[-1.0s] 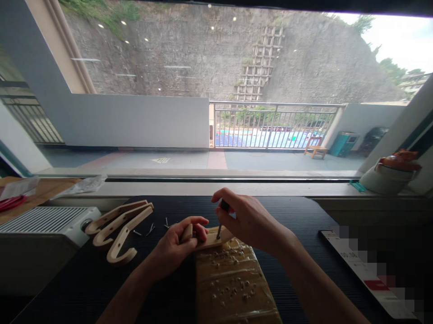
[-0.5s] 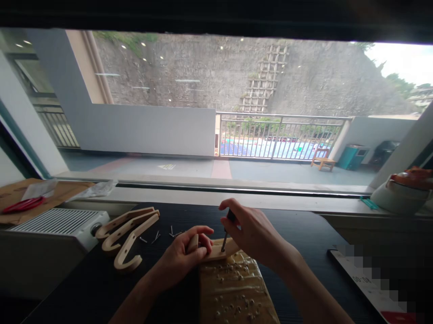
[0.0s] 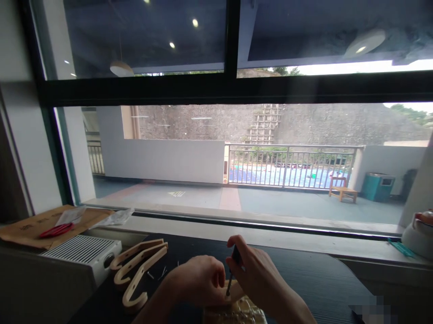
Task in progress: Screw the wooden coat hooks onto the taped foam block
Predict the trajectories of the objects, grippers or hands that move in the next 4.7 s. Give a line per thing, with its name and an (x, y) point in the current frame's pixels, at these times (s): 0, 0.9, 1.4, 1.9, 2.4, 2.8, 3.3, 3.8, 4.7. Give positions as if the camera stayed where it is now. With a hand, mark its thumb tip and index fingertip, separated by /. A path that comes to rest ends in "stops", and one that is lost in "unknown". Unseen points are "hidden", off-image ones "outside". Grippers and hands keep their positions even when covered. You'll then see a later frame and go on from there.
right hand: (234, 259)/(228, 249) (235, 261)/(227, 251) (235, 261)/(226, 248) (235, 260)/(226, 246) (232, 261)/(224, 249) (233, 259)/(225, 250) (236, 259)/(228, 254) (230, 258)/(232, 259) (223, 258)/(230, 262)

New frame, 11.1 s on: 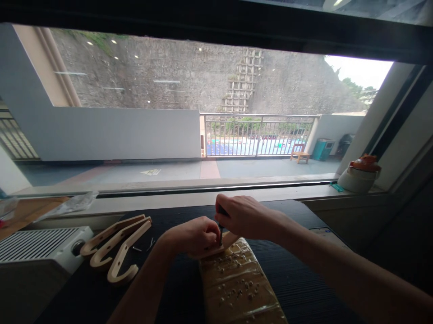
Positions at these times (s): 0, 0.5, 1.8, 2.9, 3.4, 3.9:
left hand: (215, 241)/(218, 249) (198, 229)/(204, 221) (206, 244)/(211, 237) (209, 249)/(212, 238) stops
right hand: (218, 216)/(222, 216) (221, 214)/(214, 209) (225, 214)/(214, 207) (225, 209)/(215, 199) (222, 211)/(213, 203) (220, 216)/(209, 206)

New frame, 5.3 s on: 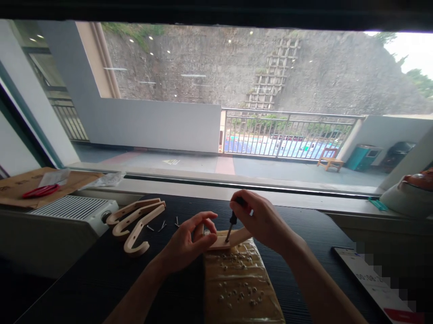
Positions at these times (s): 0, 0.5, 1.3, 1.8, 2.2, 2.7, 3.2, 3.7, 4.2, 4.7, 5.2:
left hand: (216, 234)/(218, 217) (216, 234)/(217, 219) (215, 238)/(219, 222) (210, 234)/(217, 220) (213, 243)/(225, 245) (213, 242)/(220, 226) (214, 234)/(217, 220) (213, 234)/(216, 217) stops
right hand: (235, 205)/(234, 206) (225, 214)/(226, 216) (229, 208)/(229, 208) (233, 207)/(232, 206) (235, 211)/(234, 208) (236, 215)/(235, 213) (234, 210)/(231, 210) (230, 211)/(228, 209) (232, 209)/(226, 204) stops

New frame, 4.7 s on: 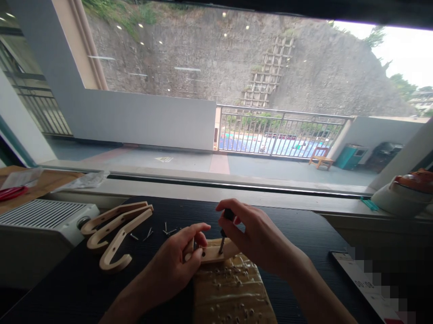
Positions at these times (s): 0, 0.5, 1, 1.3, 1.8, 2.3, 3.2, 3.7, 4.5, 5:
black-handled screwdriver: (225, 229) (225, 233) (227, 232) (226, 235) (227, 233) (226, 238) (229, 235) stops
right hand: (225, 222)/(218, 213) (227, 221)/(217, 217) (228, 220)/(224, 220) (227, 223)/(225, 226) (229, 219)/(226, 223) (230, 225)/(228, 230) (231, 217)/(234, 227) (232, 215)/(233, 224) stops

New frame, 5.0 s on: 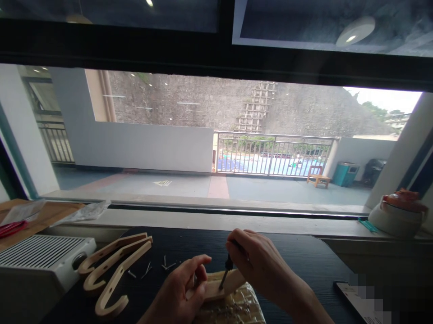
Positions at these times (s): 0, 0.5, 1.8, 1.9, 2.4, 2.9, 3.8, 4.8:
black-handled screwdriver: (229, 263) (228, 266) (222, 271) (221, 270) (221, 273) (220, 272) (221, 269) (224, 266)
wooden coat hook: (214, 289) (216, 294) (224, 292) stops
left hand: (206, 283)/(212, 260) (210, 300)/(218, 283) (220, 298)/(213, 293) (219, 296)/(213, 293) (219, 296)/(213, 294) (219, 297)/(214, 295) (220, 299)/(215, 294) (217, 290)/(214, 293)
right hand: (231, 244)/(233, 253) (232, 259)/(230, 258) (225, 263)/(225, 260) (225, 262)/(225, 260) (225, 260)/(226, 260) (224, 257)/(223, 259) (226, 258)/(224, 259) (226, 259)/(228, 256)

